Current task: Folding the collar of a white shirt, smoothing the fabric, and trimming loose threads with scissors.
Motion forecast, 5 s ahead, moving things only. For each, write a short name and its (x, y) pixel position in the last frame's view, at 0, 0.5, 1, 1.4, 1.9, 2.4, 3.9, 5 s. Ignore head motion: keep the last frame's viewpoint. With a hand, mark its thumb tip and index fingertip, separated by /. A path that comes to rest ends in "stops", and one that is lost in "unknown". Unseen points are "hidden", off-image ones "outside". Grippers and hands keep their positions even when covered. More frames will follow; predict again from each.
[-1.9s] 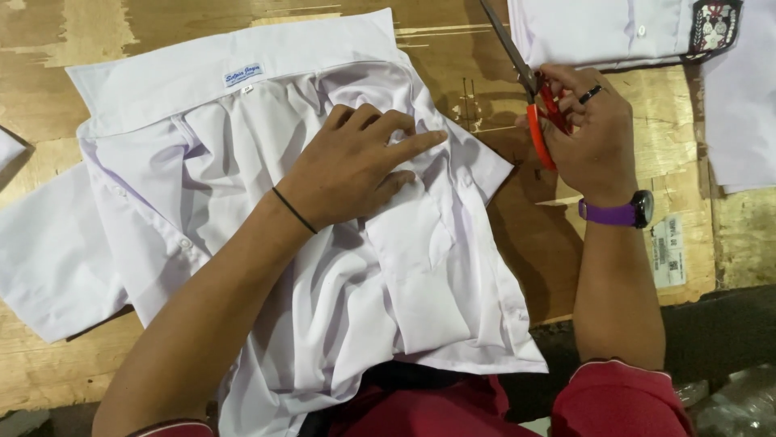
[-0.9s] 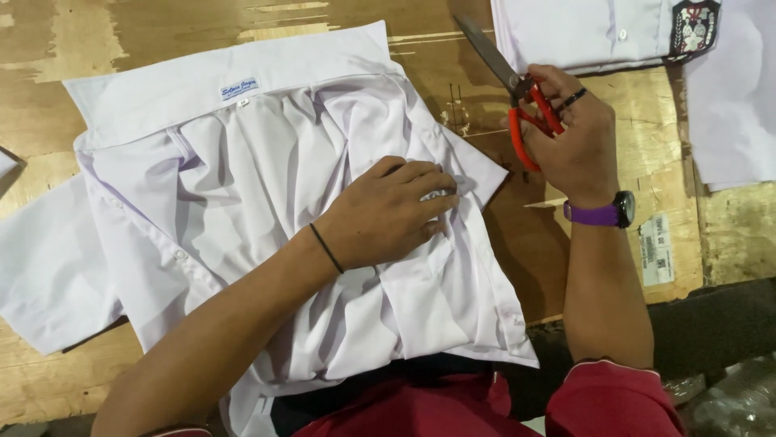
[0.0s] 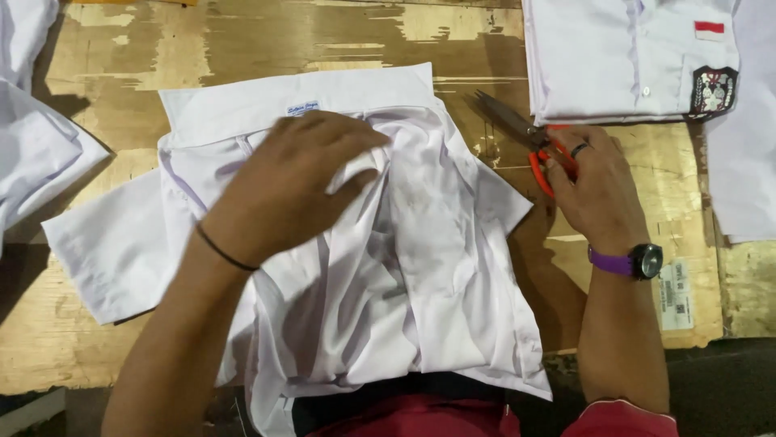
white short-sleeved shirt: (346, 237) (314, 241) (327, 239) (322, 240) (312, 229) (318, 230) stops
left hand: (372, 177)/(389, 145) (147, 121)/(141, 101) (160, 101)/(163, 117) (198, 123)/(163, 119) (184, 116)/(192, 109) (184, 118)/(190, 107) (144, 109)/(154, 113) (193, 148)/(186, 121)
right hand: (552, 160)/(551, 131) (413, 150)/(420, 155) (471, 69)/(470, 41) (409, 106)/(431, 82) (443, 88)/(439, 75) (447, 92)/(444, 75) (431, 95)/(429, 82) (436, 91)/(435, 68)

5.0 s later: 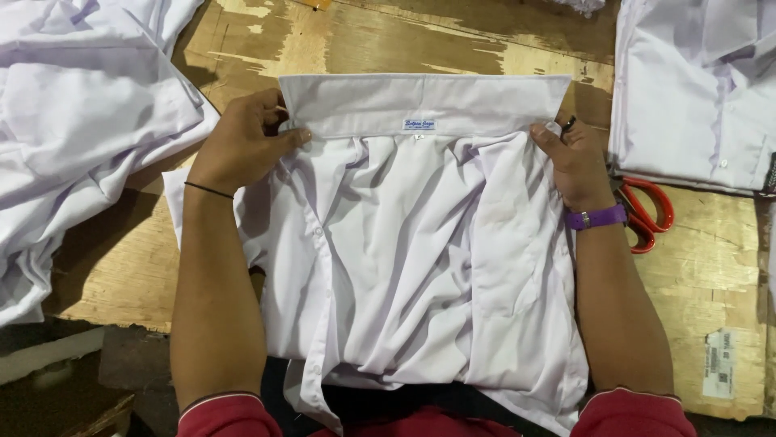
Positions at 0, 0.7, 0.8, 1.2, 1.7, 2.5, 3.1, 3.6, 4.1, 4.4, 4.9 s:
left hand: (311, 137)/(309, 112) (281, 129)/(302, 122) (276, 135)/(299, 130) (273, 137)/(290, 136) (271, 137)/(300, 131) (294, 98)/(291, 116) (300, 115)/(294, 105) (301, 124)/(297, 100) (293, 98)/(285, 98) (279, 87)/(280, 85) (279, 89)/(285, 89)
right hand: (529, 127)/(532, 105) (530, 144)/(537, 150) (527, 145)/(537, 155) (530, 141)/(544, 155) (538, 142)/(553, 158) (546, 119)/(539, 130) (545, 120)/(539, 125) stops

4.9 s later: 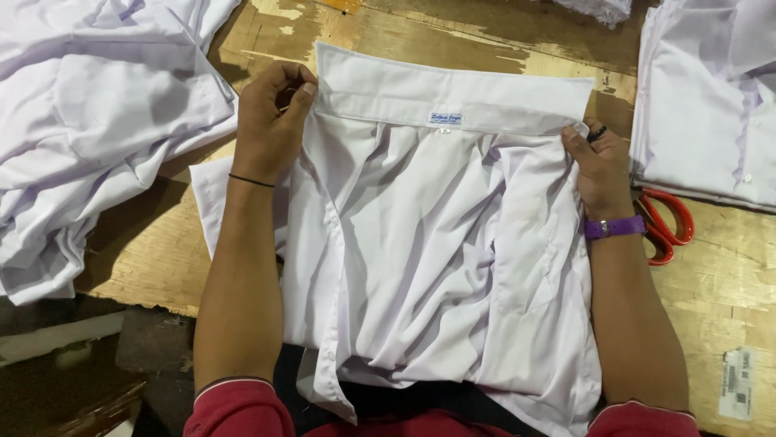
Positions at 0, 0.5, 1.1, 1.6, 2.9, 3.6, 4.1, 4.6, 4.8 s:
red-handled scissors: (644, 205) (644, 205) (644, 205) (644, 205) (630, 196) (642, 185) (613, 184) (605, 184) (613, 186)
left hand: (309, 86)/(314, 86) (315, 90)/(318, 90) (301, 88)/(310, 77) (310, 103)/(311, 76) (350, 102)/(364, 76) (532, 125)/(542, 121) (535, 122)/(542, 124) (536, 116)/(542, 119) (545, 66)/(541, 85)
right hand: (564, 129)/(565, 133) (563, 130)/(564, 130) (566, 129)/(564, 130) (565, 129)/(566, 133) (646, 207)/(641, 191) (655, 217)/(660, 181) (621, 207)/(632, 173) (612, 209)/(624, 175) (618, 212)/(622, 178)

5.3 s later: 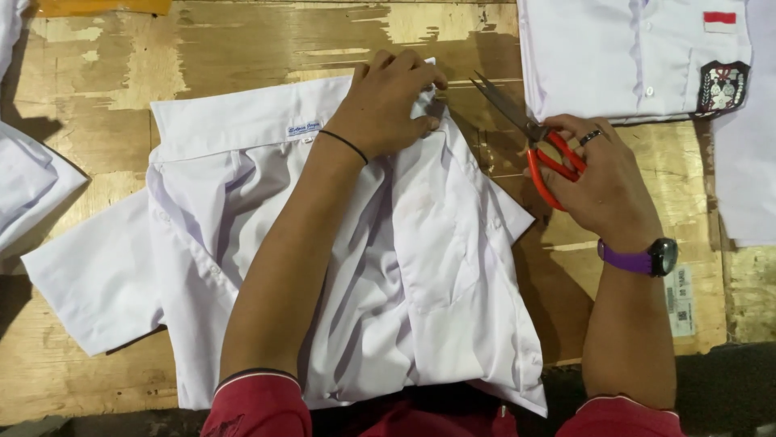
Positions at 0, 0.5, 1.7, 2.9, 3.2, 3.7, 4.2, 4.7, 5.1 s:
white short-sleeved shirt: (333, 240) (337, 242) (331, 263) (333, 247) (329, 277) (343, 280) (331, 304) (301, 305) (301, 296)
left hand: (433, 126)/(440, 90) (423, 112)/(438, 105) (390, 56)/(408, 61) (375, 72)/(398, 50) (448, 155)/(484, 147) (463, 122)/(466, 128) (437, 108)/(427, 124) (395, 169)/(395, 121) (383, 160)/(390, 109)
right hand: (544, 172)/(545, 122) (538, 163)/(539, 127) (537, 289)/(555, 300) (552, 434)/(567, 416) (562, 430)/(573, 413) outside/(562, 434) outside outside outside

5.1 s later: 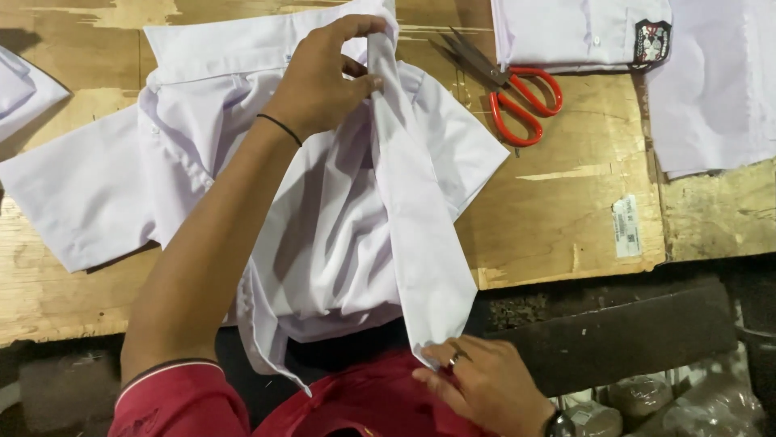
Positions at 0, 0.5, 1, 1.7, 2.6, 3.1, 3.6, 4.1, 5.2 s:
white short-sleeved shirt: (309, 182) (303, 180) (307, 155) (310, 148) (319, 143) (307, 156) (308, 149) (302, 156) (298, 168)
left hand: (377, 81)/(385, 29) (362, 107)/(382, 43) (416, 204)/(407, 197) (392, 208)/(396, 186) (468, 182)/(446, 205) (419, 198)/(427, 189) (440, 178)/(421, 189) (429, 187)/(421, 190) (389, 206)/(390, 208)
right hand: (417, 376)/(425, 353) (376, 157)/(391, 152) (380, 152)/(385, 153) (505, 93)/(508, 68) (505, 100)/(510, 74) (502, 98)/(508, 71) (502, 96)/(511, 73) (501, 92)/(500, 63) (498, 96)/(508, 81)

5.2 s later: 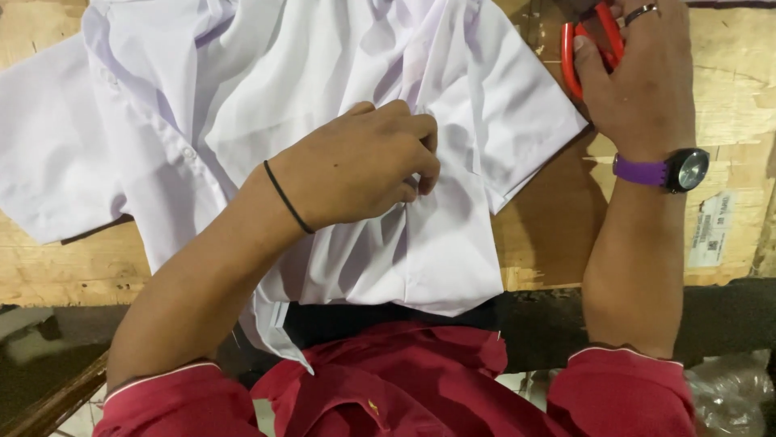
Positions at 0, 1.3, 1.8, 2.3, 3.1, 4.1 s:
white short-sleeved shirt: (297, 140) (315, 139) (302, 129) (286, 117) (310, 132) (231, 109)
red-handled scissors: (582, 18) (598, 10) stops
left hand: (411, 192)/(413, 195) outside/(96, 19) unknown
right hand: (587, 38)/(608, 17) outside/(493, 4) unknown

